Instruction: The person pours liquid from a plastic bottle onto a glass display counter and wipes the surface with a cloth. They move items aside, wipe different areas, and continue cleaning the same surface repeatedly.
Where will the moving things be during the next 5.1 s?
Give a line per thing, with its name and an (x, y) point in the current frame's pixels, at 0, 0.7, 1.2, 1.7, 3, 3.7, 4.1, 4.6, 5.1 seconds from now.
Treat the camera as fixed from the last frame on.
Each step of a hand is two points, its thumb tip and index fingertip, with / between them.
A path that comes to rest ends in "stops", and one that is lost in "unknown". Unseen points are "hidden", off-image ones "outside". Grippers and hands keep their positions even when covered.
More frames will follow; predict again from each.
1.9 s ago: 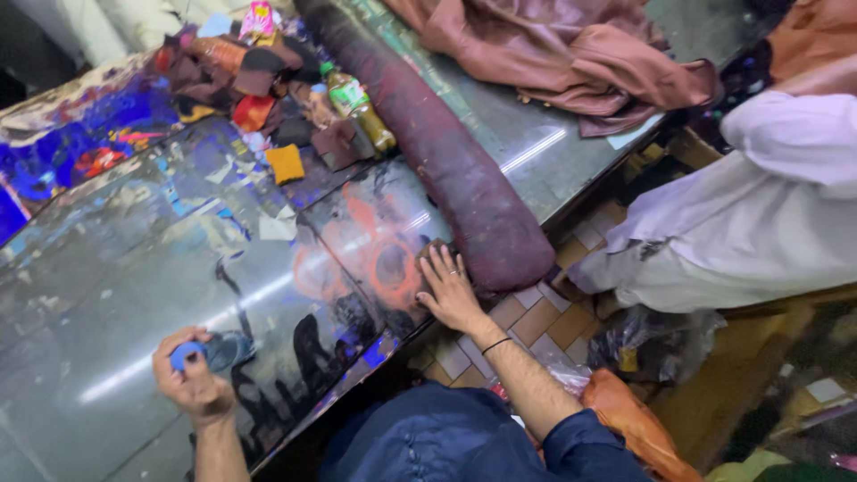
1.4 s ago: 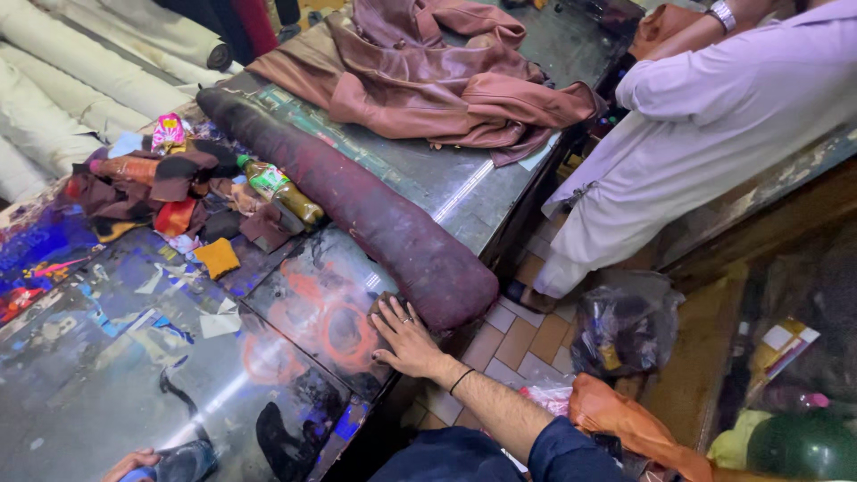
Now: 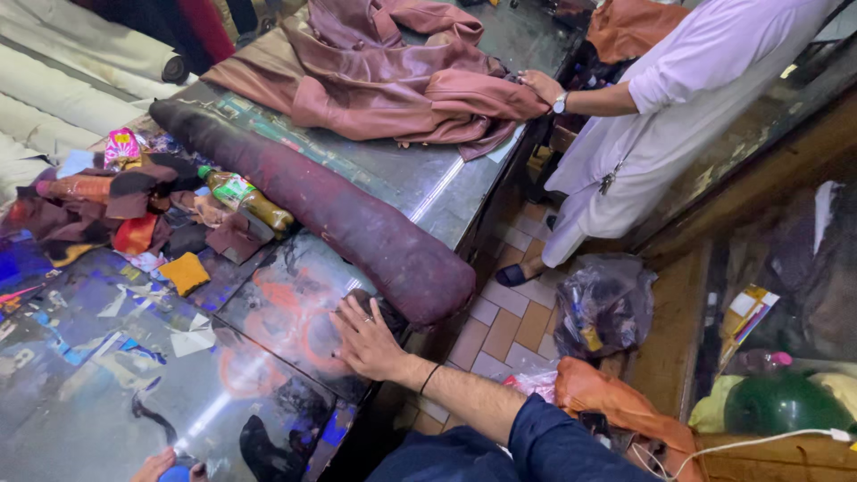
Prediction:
clear plastic bottle with blue cap: (182, 474) (219, 477) (219, 463) (215, 456) (221, 458) (222, 459) (190, 461) (267, 341) (283, 309)
left hand: (200, 462)/(160, 447) outside/(211, 480) outside/(206, 462) (213, 459)/outside (220, 462)/(201, 452) (247, 465)/(190, 449) (237, 451)/(165, 456) (284, 353)/(277, 307) (276, 333)/(298, 285)
right hand: (334, 356)/(328, 315) outside/(200, 463) outside/(208, 439) outside/(217, 426) outside/(218, 427) outside/(212, 434) (331, 435)/(319, 412) (366, 339)/(358, 306) (351, 364)/(360, 312)

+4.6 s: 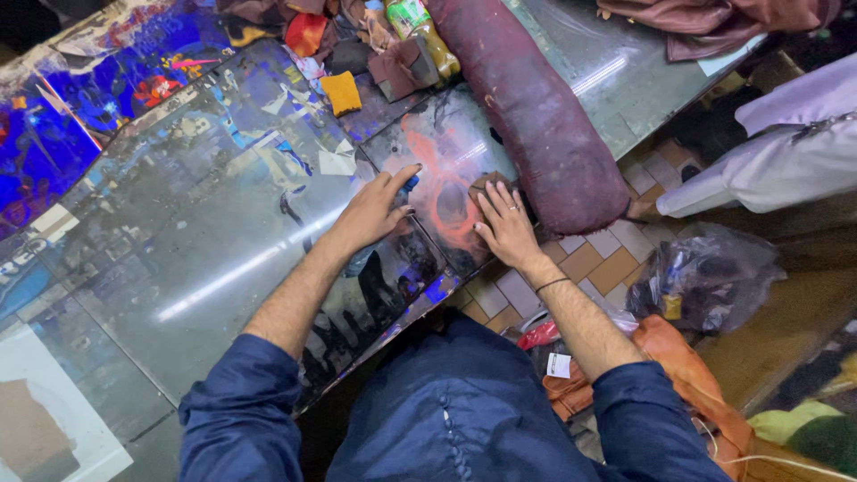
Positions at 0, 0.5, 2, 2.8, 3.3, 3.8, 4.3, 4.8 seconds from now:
clear plastic bottle with blue cap: (398, 197) (409, 170) (206, 350) stops
brown wiping cloth: (491, 195) (492, 206) (430, 142) (421, 128) (405, 140) (410, 167) (413, 171) (417, 177)
left hand: (409, 213)/(416, 168) (397, 191)/(429, 151) (219, 335)/(150, 375) (251, 329)/(221, 328) (252, 333)/(223, 333) (247, 327)/(217, 326) stops
right hand: (474, 227)/(477, 194) (452, 244)/(476, 200) (403, 188)/(420, 137) (396, 172)/(417, 120) (388, 187)/(392, 133) (397, 210)/(393, 159) (405, 222)/(398, 169) (406, 224)/(402, 171)

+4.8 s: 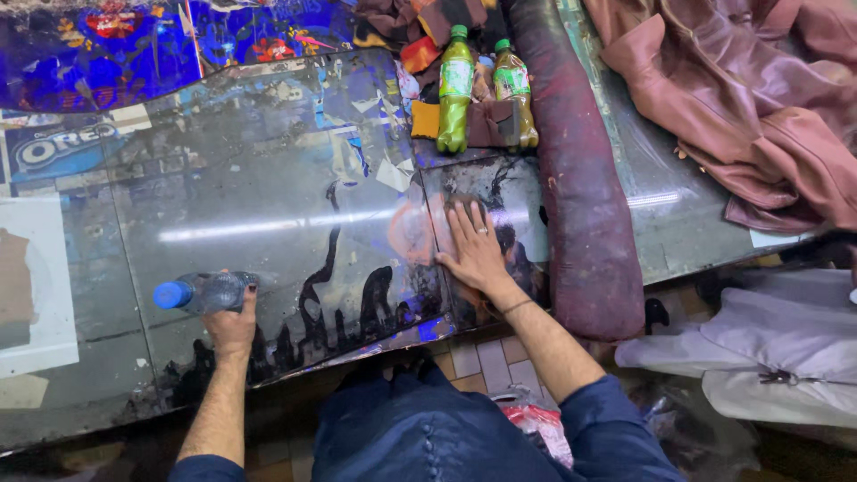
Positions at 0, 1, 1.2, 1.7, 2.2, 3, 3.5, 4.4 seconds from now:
clear plastic bottle with blue cap: (213, 292) (210, 297) (202, 297) (213, 290) (230, 290) (221, 301) (218, 309) (223, 303)
brown wiping cloth: (467, 220) (498, 171) (522, 187) (544, 312) (549, 259) (510, 274) (535, 263) (464, 236)
left hand: (253, 284)/(231, 272) (252, 290)/(226, 278) (249, 289)/(222, 278) (257, 286)/(230, 271) (266, 291)/(243, 275) (262, 295)/(241, 282) (261, 303)/(247, 291) (261, 297)/(240, 284)
right hand: (436, 256)/(453, 207) (453, 184)/(490, 147) (479, 195)/(520, 167) (499, 300)/(550, 291) (507, 251)/(548, 229) (472, 304)/(502, 263) (499, 288)/(528, 250) (430, 275)/(452, 230)

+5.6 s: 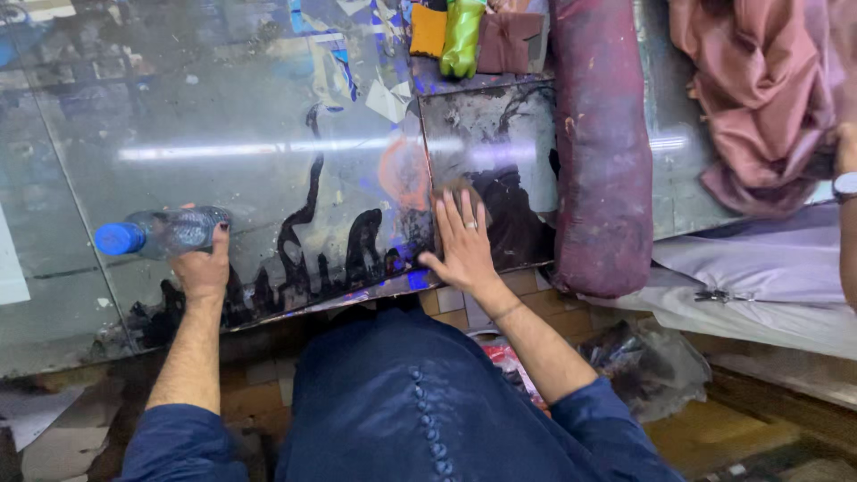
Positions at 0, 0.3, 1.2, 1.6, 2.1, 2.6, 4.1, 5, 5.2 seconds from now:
clear plastic bottle with blue cap: (171, 232) (174, 232) (172, 237) (161, 236) (160, 229) (177, 221) (210, 236) (205, 238) (205, 244)
brown wiping cloth: (458, 204) (503, 184) (476, 233) (449, 122) (527, 146) (542, 241) (437, 125) (369, 186) (435, 226)
left hand: (224, 228)/(192, 211) (225, 225)/(188, 209) (224, 229)/(190, 213) (215, 229)/(186, 215) (217, 226)/(185, 210) (224, 222)/(197, 204) (248, 232)/(227, 218) (245, 235)/(213, 215) (247, 236)/(217, 218)
right hand: (421, 258)/(445, 204) (456, 225)/(486, 178) (439, 281)/(462, 228) (410, 162)/(435, 111) (484, 150)/(533, 131) (503, 229)/(551, 226) (390, 168)/(423, 113) (330, 243)/(354, 186) (391, 267)/(423, 221)

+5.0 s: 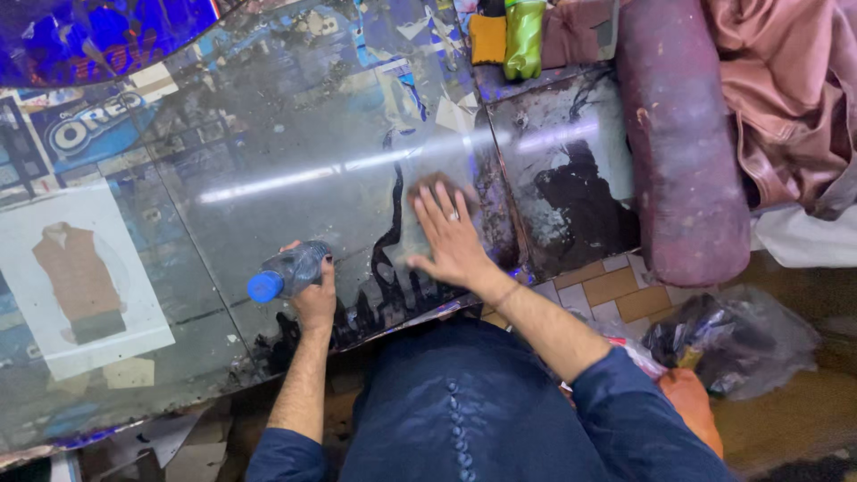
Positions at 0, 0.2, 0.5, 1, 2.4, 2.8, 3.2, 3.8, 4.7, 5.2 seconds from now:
clear plastic bottle with blue cap: (295, 268) (296, 273) (300, 272) (301, 273) (300, 257) (311, 258) (312, 255) (317, 256) (307, 254) (209, 344)
brown wiping cloth: (437, 197) (504, 225) (508, 114) (527, 178) (503, 210) (484, 135) (391, 217) (419, 239) (376, 128) (511, 163)
left hand: (328, 260)/(298, 245) (331, 260)/(303, 248) (333, 263)/(301, 248) (334, 262)/(302, 248) (332, 249)/(306, 236) (340, 251)/(315, 237) (340, 249)/(309, 234) (344, 252)/(313, 236) (335, 247)/(304, 235) (243, 324)/(213, 313)
right hand: (407, 257)/(422, 199) (466, 272)/(492, 222) (463, 156)/(498, 107) (488, 227)/(514, 172) (468, 261)/(491, 208) (446, 187)/(469, 128) (377, 285)/(381, 224) (394, 301)/(409, 244) (344, 187)/(354, 129) (472, 196)/(503, 150)

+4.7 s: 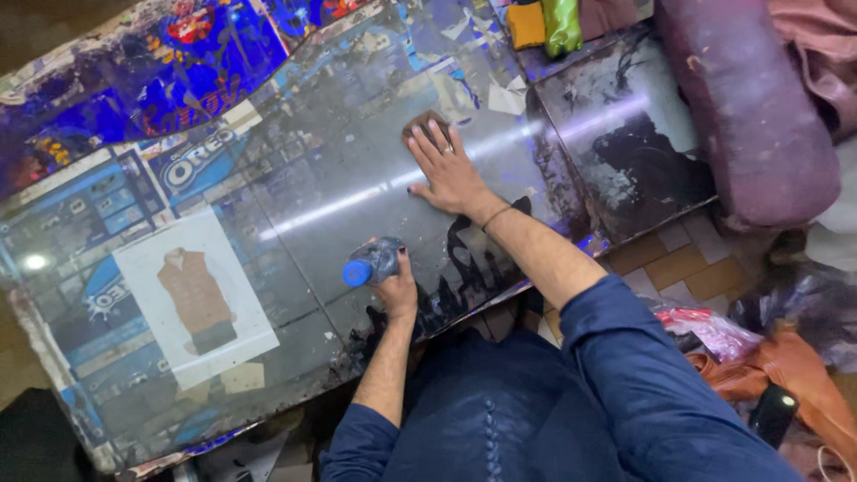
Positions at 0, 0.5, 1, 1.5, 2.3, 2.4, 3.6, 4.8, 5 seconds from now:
clear plastic bottle with blue cap: (376, 260) (301, 352) (262, 400) (273, 367) (269, 376) (276, 370) (290, 363) (279, 371) (278, 372)
brown wiping cloth: (427, 131) (558, 144) (327, 260) (592, 167) (546, 211) (598, 182) (349, 314) (572, 143) (576, 198)
left hand: (401, 250)/(371, 243) (328, 331)/(301, 323) (294, 371)/(270, 366) (301, 344)/(277, 340) (299, 349)/(274, 345) (304, 346)/(279, 342) (312, 340)/(284, 339) (306, 346)/(278, 344) (307, 346)/(278, 343)
right hand: (405, 190)/(407, 136) (523, 183)/(547, 134) (325, 328)/(315, 273) (548, 204)/(575, 158) (519, 257)/(535, 210) (552, 219)/(585, 176) (380, 373)/(343, 329) (530, 170)/(561, 131) (533, 230)/(564, 186)

